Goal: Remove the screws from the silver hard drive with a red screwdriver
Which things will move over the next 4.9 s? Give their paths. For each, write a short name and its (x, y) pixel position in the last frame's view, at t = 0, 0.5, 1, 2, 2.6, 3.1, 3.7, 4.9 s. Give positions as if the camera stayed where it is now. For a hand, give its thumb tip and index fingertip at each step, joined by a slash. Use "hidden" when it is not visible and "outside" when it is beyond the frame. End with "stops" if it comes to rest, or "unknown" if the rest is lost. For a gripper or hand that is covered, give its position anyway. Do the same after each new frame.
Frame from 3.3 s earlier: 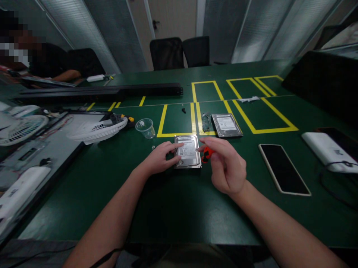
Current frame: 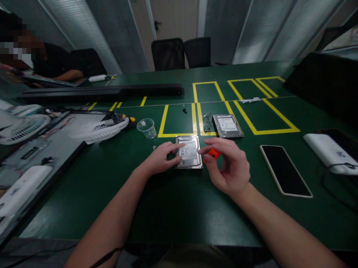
right hand: (206, 158)/(211, 146) (214, 159)/(205, 144) (212, 159)/(206, 145) (214, 159)/(206, 144) (211, 159)/(207, 145) (210, 160)/(207, 146) (214, 159)/(204, 145) (211, 159)/(204, 145)

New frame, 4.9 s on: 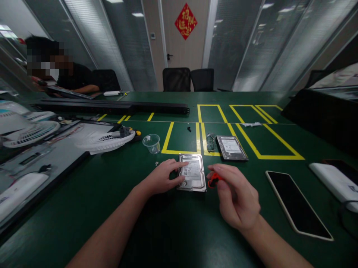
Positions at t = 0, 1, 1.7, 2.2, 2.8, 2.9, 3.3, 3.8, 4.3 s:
right hand: (218, 183)/(212, 169) (214, 183)/(214, 169) (219, 185)/(216, 170) (213, 182)/(217, 168) (225, 181)/(216, 168) (224, 181)/(216, 167) (212, 182)/(222, 168) (217, 183)/(215, 169) (222, 185)/(214, 168)

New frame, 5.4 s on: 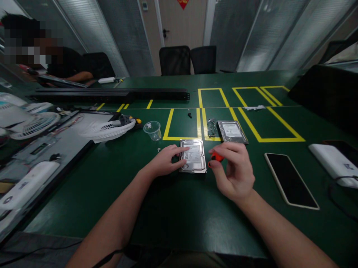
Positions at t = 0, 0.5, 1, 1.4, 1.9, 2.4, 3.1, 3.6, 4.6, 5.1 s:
right hand: (212, 161)/(213, 149) (209, 164)/(213, 150) (219, 164)/(213, 149) (218, 166)/(210, 150) (220, 165)/(211, 148) (221, 161)/(210, 147) (214, 163)/(217, 150) (210, 165)/(210, 150) (218, 167)/(210, 149) (218, 166)/(210, 148)

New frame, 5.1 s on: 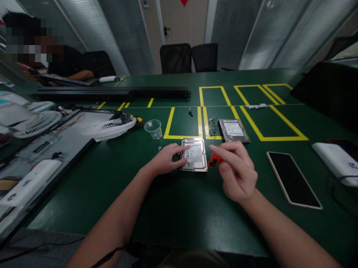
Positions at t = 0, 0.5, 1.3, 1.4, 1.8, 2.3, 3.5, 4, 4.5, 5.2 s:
right hand: (220, 164)/(211, 146) (221, 164)/(213, 146) (221, 162)/(214, 143) (220, 162)/(214, 144) (220, 160)/(213, 145) (225, 156)/(214, 147) (221, 162)/(214, 148) (224, 161)/(217, 148) (223, 162)/(216, 148) (220, 164)/(211, 148)

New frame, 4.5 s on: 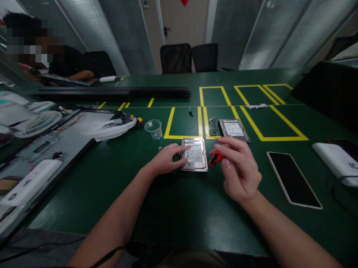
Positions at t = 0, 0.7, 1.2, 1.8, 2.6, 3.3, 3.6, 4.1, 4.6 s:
right hand: (223, 162)/(217, 148) (221, 164)/(212, 148) (218, 163)/(212, 147) (221, 164)/(212, 146) (217, 166)/(212, 148) (216, 165)/(212, 148) (220, 165)/(211, 146) (223, 165)/(211, 147) (222, 162)/(212, 145)

